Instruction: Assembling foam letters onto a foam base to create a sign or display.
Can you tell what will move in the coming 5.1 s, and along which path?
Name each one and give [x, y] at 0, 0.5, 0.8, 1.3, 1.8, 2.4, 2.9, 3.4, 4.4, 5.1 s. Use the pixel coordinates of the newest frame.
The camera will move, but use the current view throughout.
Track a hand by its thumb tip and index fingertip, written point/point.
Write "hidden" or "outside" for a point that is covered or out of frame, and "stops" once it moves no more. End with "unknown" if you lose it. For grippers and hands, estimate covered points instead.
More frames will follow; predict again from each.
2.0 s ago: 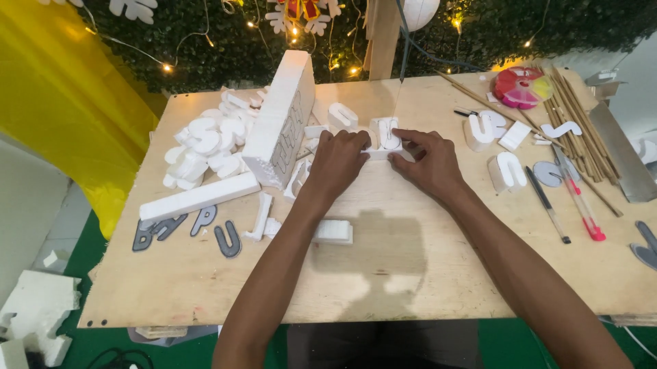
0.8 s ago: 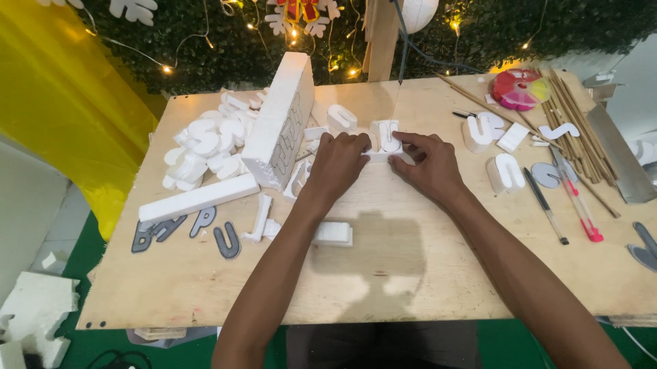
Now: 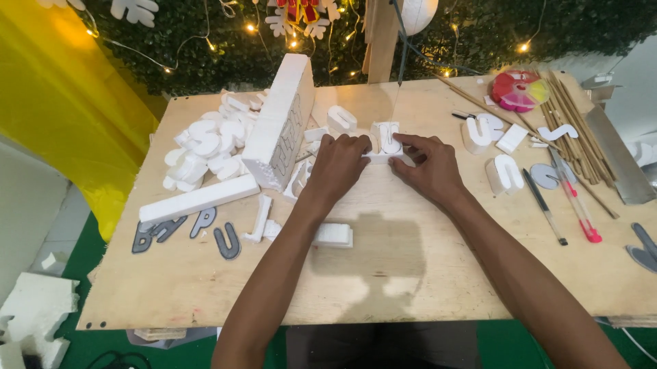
white foam letter U with traced outline: [388, 139] [389, 140] [390, 141] [391, 142] [393, 145] [400, 155] [410, 205] [424, 224] [435, 221] [433, 220]
white foam offcut with letter-shaped holes: [377, 158] [378, 158] [377, 160] [378, 160] [379, 162] [381, 173] [389, 213] [395, 237] stops
left hand: [362, 160]/[365, 153] [362, 160]/[366, 154] [363, 161]/[366, 155] [364, 162]/[368, 156] [365, 164]/[371, 152] [368, 174]/[373, 161] [397, 212]/[389, 200] [429, 220]/[417, 181] [434, 226]/[430, 181] [435, 227]/[432, 172]
right hand: [393, 161]/[398, 140] [394, 162]/[399, 140] [395, 163]/[399, 141] [394, 164]/[399, 142] [396, 168]/[403, 144] [394, 182]/[410, 157] [410, 233]/[418, 191] [422, 256]/[432, 198] [453, 220]/[454, 183] [456, 197]/[449, 184]

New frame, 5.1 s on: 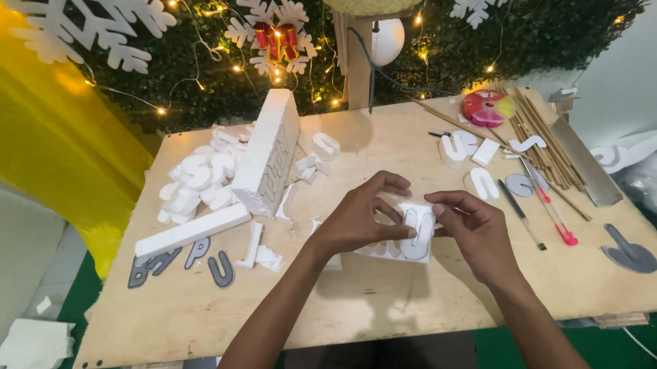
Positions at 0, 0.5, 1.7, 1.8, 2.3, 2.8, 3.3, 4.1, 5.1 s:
white foam letter U with traced outline: [416, 233] [413, 211] [411, 208] [409, 208] [406, 215] [401, 214] [425, 228] [417, 219] [411, 230]
white foam offcut with letter-shaped holes: [384, 250] hidden hidden hidden hidden hidden hidden [335, 279] [338, 311]
short white foam block offcut: [332, 262] [332, 262] [332, 262] [332, 262] [332, 262] [332, 262] [332, 262] [332, 262] [275, 285]
left hand: [416, 239]/[410, 188] [421, 228]/[412, 186] [415, 230]/[410, 180] [409, 228]/[406, 183] [417, 233]/[411, 188] [422, 231]/[415, 196] [435, 252]/[426, 206] [340, 246]/[331, 214] [368, 273]/[363, 238]
right hand: [436, 209]/[429, 198] [438, 206]/[433, 190] [427, 199]/[416, 192] [426, 196]/[413, 190] [418, 207]/[408, 188] [421, 220]/[409, 204] [418, 236]/[406, 206] [425, 221]/[416, 199] [417, 230]/[407, 210]

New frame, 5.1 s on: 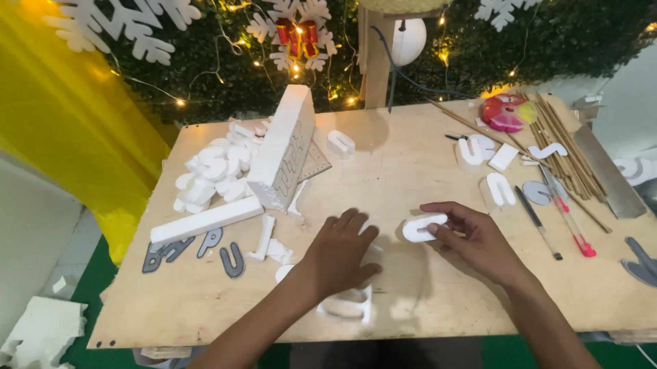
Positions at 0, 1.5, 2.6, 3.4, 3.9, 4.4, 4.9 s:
white foam letter U with traced outline: [423, 228] [423, 226] [420, 225] [420, 226] [419, 225] [420, 224] [417, 214]
white foam offcut with letter-shaped holes: [346, 304] [246, 340] hidden hidden hidden hidden hidden
short white foam block offcut: [286, 274] [271, 339] hidden hidden hidden hidden hidden
I-shaped white foam scrap: [264, 238] [264, 238] [264, 238] [222, 275] [236, 348] hidden hidden
small jagged white foam scrap: [279, 251] [279, 251] [279, 251] [212, 298] [228, 367] hidden hidden
thin curved white foam scrap: [297, 199] [300, 192] [250, 311] hidden hidden hidden hidden
left hand: [377, 269]/[374, 234] [315, 227]/[310, 214] outside/[272, 355] [224, 298]/[213, 255] outside/[231, 361] [204, 267]/[207, 251] [213, 301]/[195, 312]
right hand: [429, 228]/[420, 208] [429, 228]/[421, 206] [427, 227]/[417, 210] [426, 227]/[417, 210] [425, 227]/[416, 210] [425, 225]/[417, 208] [423, 214]/[418, 203]

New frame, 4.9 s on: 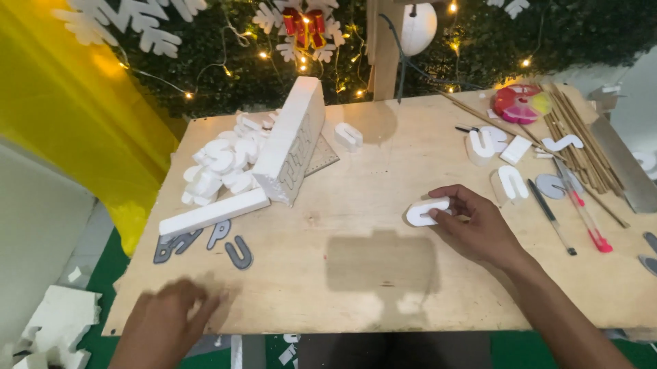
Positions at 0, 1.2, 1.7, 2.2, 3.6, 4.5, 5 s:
white foam letter U with traced outline: [427, 211] [441, 198] [458, 195] [471, 188] [483, 178] [505, 174] [505, 174]
white foam letter U: [348, 136] hidden [356, 164] [441, 204] [433, 200] [424, 201] [418, 192]
left hand: [222, 296]/[205, 306] [343, 144]/[355, 113] [348, 174]/[346, 153] [447, 215]/[429, 191] [446, 209]/[421, 195] [415, 187]/[429, 204] [405, 185]/[419, 191]
right hand: [434, 211]/[428, 200] [439, 203]/[435, 189] [449, 196]/[453, 187] [472, 181]/[462, 172] [456, 199]/[457, 194] [457, 210]/[456, 200] [426, 192]/[430, 171]

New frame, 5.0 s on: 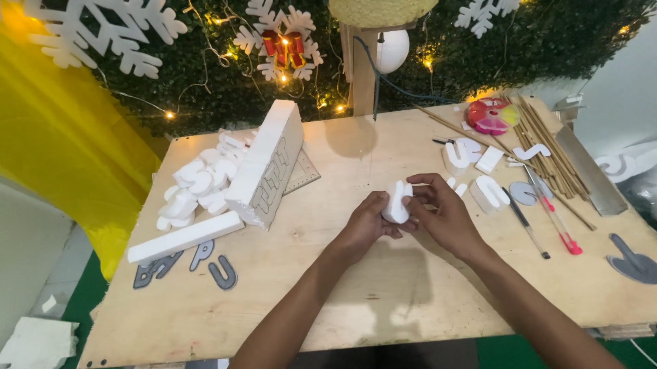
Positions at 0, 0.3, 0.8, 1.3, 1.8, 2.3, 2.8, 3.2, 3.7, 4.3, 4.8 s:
white foam letter U: [398, 202] [393, 198] [402, 187] [407, 185] [410, 184] [412, 183] [406, 169] [408, 163] [403, 160] [400, 161] [396, 160]
large white foam slab: [266, 163] [266, 163] [266, 163] [276, 163] [303, 209] [327, 196] [335, 183] stops
left hand: [387, 195]/[400, 200] [378, 195]/[391, 201] [328, 187]/[315, 174] [280, 213]/[252, 180] [352, 262]/[312, 217] [366, 247]/[340, 203] [373, 229]/[347, 189] [358, 212]/[342, 184] [348, 183]/[341, 161] stops
right hand: [406, 202]/[409, 181] [390, 224]/[404, 182] [400, 211]/[412, 167] [406, 205]/[418, 173] [408, 201]/[413, 165] [418, 200]/[414, 175] [414, 182]/[407, 167] [415, 172]/[416, 151] [411, 160]/[407, 149] [410, 164]/[404, 152] [404, 160]/[399, 148]

